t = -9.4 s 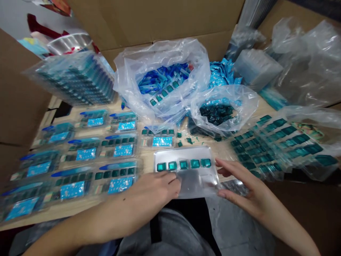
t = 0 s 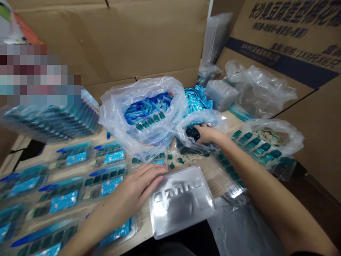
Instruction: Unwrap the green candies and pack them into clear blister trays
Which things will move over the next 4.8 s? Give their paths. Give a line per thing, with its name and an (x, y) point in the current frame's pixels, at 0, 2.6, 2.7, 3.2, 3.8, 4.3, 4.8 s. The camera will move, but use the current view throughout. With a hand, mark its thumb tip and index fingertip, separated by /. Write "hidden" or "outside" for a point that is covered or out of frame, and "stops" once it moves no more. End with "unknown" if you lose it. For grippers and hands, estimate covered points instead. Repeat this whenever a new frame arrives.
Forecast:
handful of green candies: hidden (205, 132) (205, 133) (208, 131) (211, 132) (210, 137) (207, 138)
green candy: hidden (193, 120) (200, 121) (198, 123) (195, 126) (186, 150) (172, 159)
left hand: (161, 177)/(169, 173) (193, 119)/(197, 116) (200, 122)/(202, 116) (203, 127)/(202, 124) (203, 130)/(198, 126) (183, 147)/(194, 145) (172, 161)/(174, 149)
right hand: (192, 135)/(193, 131) (208, 119)/(203, 120) (203, 123)/(199, 122) (200, 122)/(198, 123) (201, 124)/(199, 128) (206, 124)/(208, 127) (198, 130)/(200, 131)

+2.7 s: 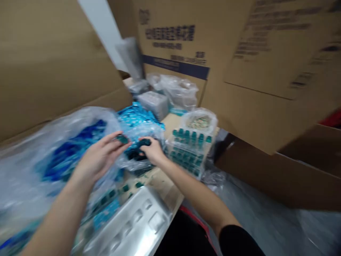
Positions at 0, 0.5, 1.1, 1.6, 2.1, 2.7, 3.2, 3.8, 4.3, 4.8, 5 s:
handful of green candies: (144, 144) (138, 144) (125, 149) (135, 150) (123, 157) (87, 207) (121, 190) (101, 210) (107, 212) (107, 214) (127, 190)
green candy: (123, 139) (121, 143) (98, 153) (25, 211) (25, 226) (63, 217) outside hidden hidden hidden hidden
green candy: hidden hidden hidden hidden hidden hidden hidden (72, 230) (71, 235) (66, 237) (87, 238)
left hand: (122, 140)/(123, 134) (128, 144)/(126, 140) (107, 153)/(107, 151) outside/(46, 194) (16, 232)/(28, 211) (60, 219)/(63, 207) outside/(84, 253) (73, 252)/(65, 232) (72, 243)/(84, 213) (69, 243)/(74, 219) (87, 248)/(95, 234)
right hand: (136, 136)/(136, 136) (125, 140)/(126, 141) (108, 147)/(115, 150) (123, 142)/(132, 142) (107, 155)/(118, 152) (65, 219)/(59, 220) (106, 194)/(111, 192) (76, 227)/(90, 214) (85, 218)/(92, 218) (88, 220)/(87, 222) (110, 192)/(111, 193)

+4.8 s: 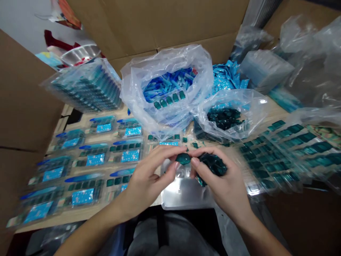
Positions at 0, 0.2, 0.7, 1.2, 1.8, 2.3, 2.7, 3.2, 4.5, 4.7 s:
handful of green candies: (212, 166) (233, 159) (213, 159) (213, 159) (243, 156) (219, 163) (220, 163) (223, 169) (228, 185) (227, 176)
green candy: (183, 159) (180, 166) (180, 176) stops
green candy: hidden hidden hidden hidden hidden hidden hidden (204, 165) (203, 178) (203, 177)
left hand: (175, 161)/(188, 149) (173, 170)/(182, 167) (181, 179)/(187, 176) (192, 167)/(198, 158) (189, 134)/(197, 129) (206, 159)/(218, 151) (200, 159)/(197, 160) (196, 166)/(212, 158) (200, 191)/(214, 169) (194, 184)/(210, 172)
right hand: (193, 157)/(193, 158) (210, 147)/(211, 149) (211, 136)/(201, 144) (205, 143)/(197, 146) (242, 136)/(228, 135) (200, 162)/(194, 153) (202, 165)/(203, 149) (214, 159)/(200, 154) (206, 179)/(203, 168) (206, 174)/(203, 171)

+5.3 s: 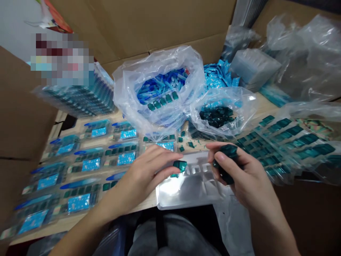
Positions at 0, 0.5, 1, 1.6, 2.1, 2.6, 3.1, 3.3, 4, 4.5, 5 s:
handful of green candies: (226, 161) (223, 158) (207, 172) (216, 167) (224, 162) (233, 163) (240, 156) (231, 161) (228, 168) (231, 175) (226, 174)
green candy: (180, 166) (188, 173) hidden hidden (186, 172) stops
green candy: hidden hidden hidden hidden hidden hidden hidden hidden (205, 164) (203, 166) (194, 172)
left hand: (180, 170)/(186, 161) (190, 177)/(190, 170) (196, 169)/(207, 162) (191, 164)/(202, 168) (210, 154)/(219, 138) (199, 153)/(213, 150) (196, 138)/(199, 145) (195, 132)/(208, 126) (201, 167)/(221, 159) (208, 163)/(214, 164) (192, 165)/(207, 166)
right hand: (212, 152)/(205, 147) (212, 148)/(204, 139) (193, 176)/(188, 143) (210, 165)/(202, 153) (221, 147)/(208, 162) (213, 157)/(212, 145) (239, 138)/(229, 149) (229, 143)/(222, 149) (212, 159)/(217, 154) (226, 158)/(222, 161) (204, 172)/(205, 170)

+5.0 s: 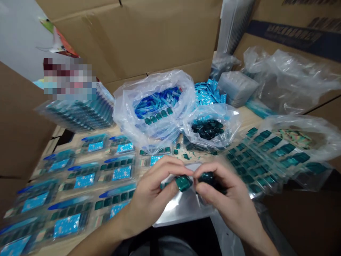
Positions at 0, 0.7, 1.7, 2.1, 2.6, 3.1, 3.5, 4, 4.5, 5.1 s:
handful of green candies: (210, 183) hidden (212, 190) (210, 196) (235, 176) (226, 187) (228, 178) (234, 183) (222, 179) (216, 186)
green candy: (183, 183) (190, 182) hidden hidden (190, 182) stops
green candy: hidden hidden (191, 183) (190, 184) (218, 164) (208, 174) (209, 170) (215, 174) (202, 178) (200, 179)
left hand: (181, 176)/(193, 176) (160, 168)/(171, 160) (181, 186)/(193, 172) (177, 196)/(191, 193) (180, 160)/(185, 163) (187, 169)/(196, 175) (199, 160)/(211, 160) (209, 174)/(213, 173) (193, 165)/(198, 169) (179, 215)/(173, 224)
right hand: (191, 181)/(192, 180) (193, 180)/(190, 184) (191, 188)/(189, 177) (195, 188)/(185, 179) (218, 168)/(218, 166) (211, 179)/(211, 182) (208, 174)/(211, 174) (212, 176)/(216, 171) (206, 176)/(202, 173) (202, 182)/(196, 178)

